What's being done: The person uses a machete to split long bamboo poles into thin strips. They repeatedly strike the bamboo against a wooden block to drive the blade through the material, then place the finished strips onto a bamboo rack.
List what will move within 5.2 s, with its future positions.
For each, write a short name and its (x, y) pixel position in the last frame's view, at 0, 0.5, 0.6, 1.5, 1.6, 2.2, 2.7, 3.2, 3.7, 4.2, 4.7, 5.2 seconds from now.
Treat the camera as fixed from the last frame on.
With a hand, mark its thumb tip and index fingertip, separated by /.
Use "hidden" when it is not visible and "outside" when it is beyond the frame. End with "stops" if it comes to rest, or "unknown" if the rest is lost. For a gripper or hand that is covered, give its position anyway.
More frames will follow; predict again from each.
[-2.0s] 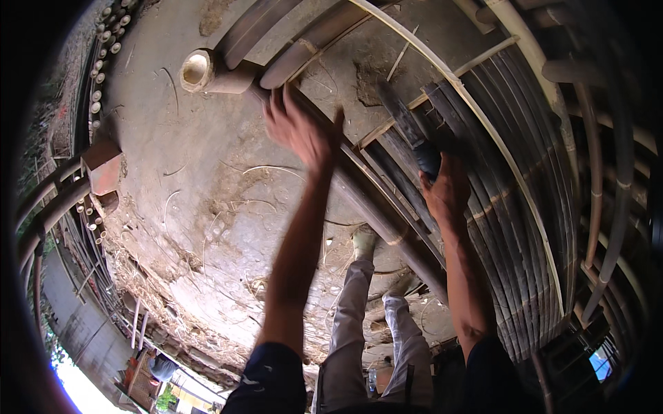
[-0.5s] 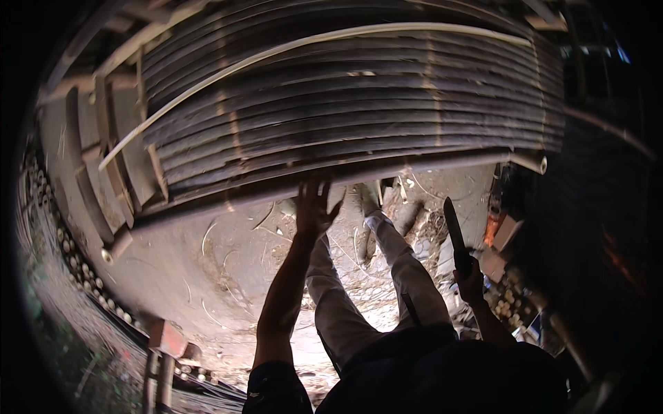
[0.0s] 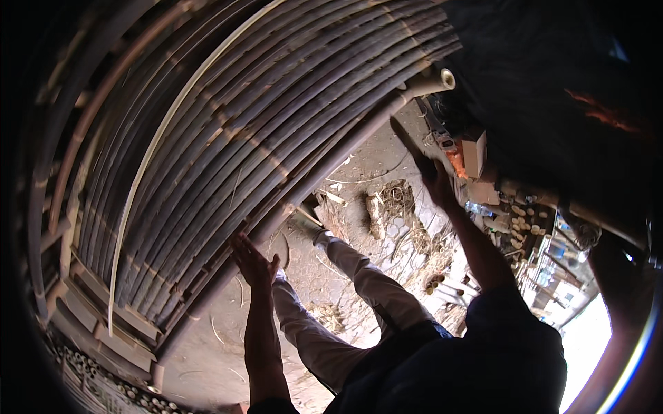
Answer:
machete with dark handle: (412, 149) (419, 140) (416, 218) (375, 331) (377, 315) (486, 321) (493, 303) (517, 282) (533, 269) (516, 302) (512, 297) (547, 272)
long thin bamboo strip: (166, 124) (166, 124) (166, 124) (200, 70) (196, 75) (259, 153) (265, 164) (251, 185) (256, 180) (237, 173) (290, 159) (287, 191)
left hand: (276, 254)/(240, 233) (268, 256)/(238, 235) (245, 245)/(223, 231) (149, 182)/(141, 159) (158, 222)/(148, 184) (441, 391)/(425, 369) (459, 407)/(453, 383) outside outside outside/(415, 406) (457, 413)/(465, 390) outside
right hand: (422, 177)/(432, 158) (421, 167)/(430, 163) (420, 237)/(429, 241) (371, 344)/(375, 349) (373, 329)/(375, 336) (480, 347)/(458, 330) (473, 336)/(455, 322) (504, 305)/(479, 301) (525, 292)/(501, 282) (508, 324)/(487, 312) (507, 318)/(474, 311) (531, 297)/(510, 290)

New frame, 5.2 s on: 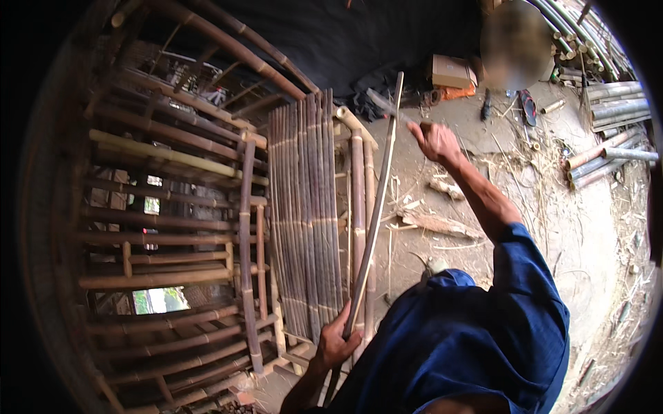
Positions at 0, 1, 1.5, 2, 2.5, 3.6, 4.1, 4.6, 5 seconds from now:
machete with dark handle: (392, 110) (329, 239) (390, 181) (355, 226) (337, 197) (324, 273) (377, 173) (315, 249) (345, 202)
long thin bamboo strip: (374, 228) (334, 223) (291, 233) (313, 265) (334, 256) (328, 315) (366, 261) (324, 258) (351, 271)
left hand: (360, 332)/(346, 300) (351, 240)/(344, 227) (301, 280)/(300, 270) (296, 297)/(298, 285) (349, 298)/(347, 280) (352, 382)/(342, 364) (363, 396)/(359, 380) (334, 291)/(349, 285) (357, 331)/(358, 313)
right hand: (408, 130)/(422, 142) (351, 239)/(367, 223) (392, 190)/(395, 210) (342, 247)/(339, 255) (347, 228)/(367, 217) (343, 287)/(370, 270) (374, 178)/(372, 200) (341, 273)/(360, 239) (371, 217)/(387, 200)

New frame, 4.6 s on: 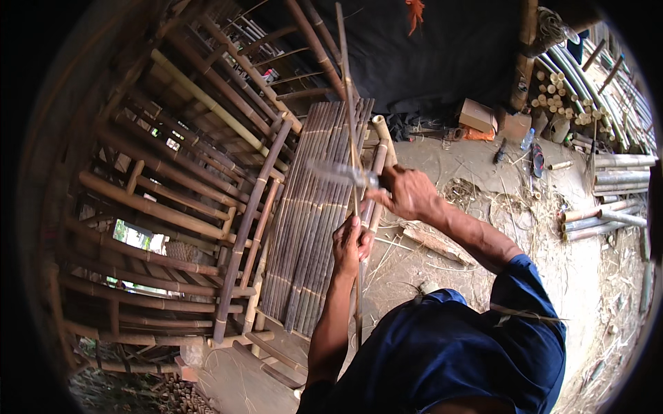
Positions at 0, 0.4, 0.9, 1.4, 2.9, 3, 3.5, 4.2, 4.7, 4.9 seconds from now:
machete with dark handle: (350, 176) (378, 160) (419, 105) (430, 225) (378, 174) (383, 168) (410, 119) (339, 212) (377, 132) (359, 161)
long thin bamboo strip: (355, 186) (372, 209) (382, 230) (386, 253) (364, 226) (365, 225) (380, 211) (348, 196) (359, 215) (353, 212)
left hand: (355, 219)/(368, 220) (363, 269)/(366, 256) (346, 334)/(351, 324) (373, 280)/(385, 287) (364, 282)/(356, 264) (363, 286)/(356, 267) (347, 346)/(339, 327) (350, 222)/(353, 217) (353, 278)/(355, 265) (345, 295)/(344, 281)
right hand: (369, 196)/(388, 183) (397, 173)/(410, 170) (437, 117)/(448, 129) (416, 228)/(415, 239) (391, 194)/(402, 200) (397, 181)/(408, 190) (419, 127)/(425, 147) (361, 218)/(377, 201) (391, 145)/(408, 164) (380, 158)/(397, 159)

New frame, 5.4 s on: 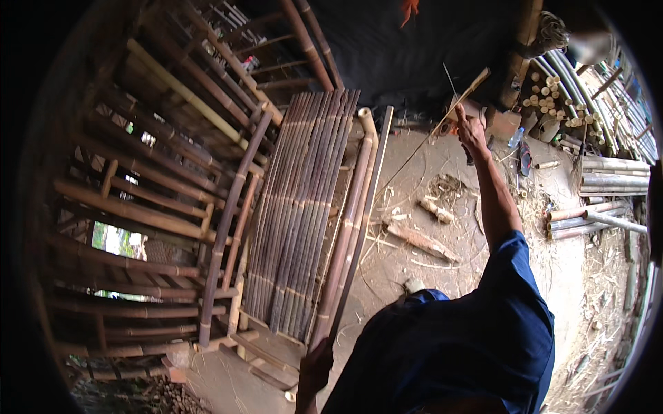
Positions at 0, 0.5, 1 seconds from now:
machete with dark handle: (457, 101) (398, 210) (384, 182)
long thin bamboo strip: (358, 243) (373, 255) (380, 257)
left hand: (331, 352)/(329, 338) (331, 305)/(325, 296) (367, 308)/(374, 305)
right hand: (457, 106)/(460, 127) (386, 222)/(385, 231) (399, 194)/(414, 201)

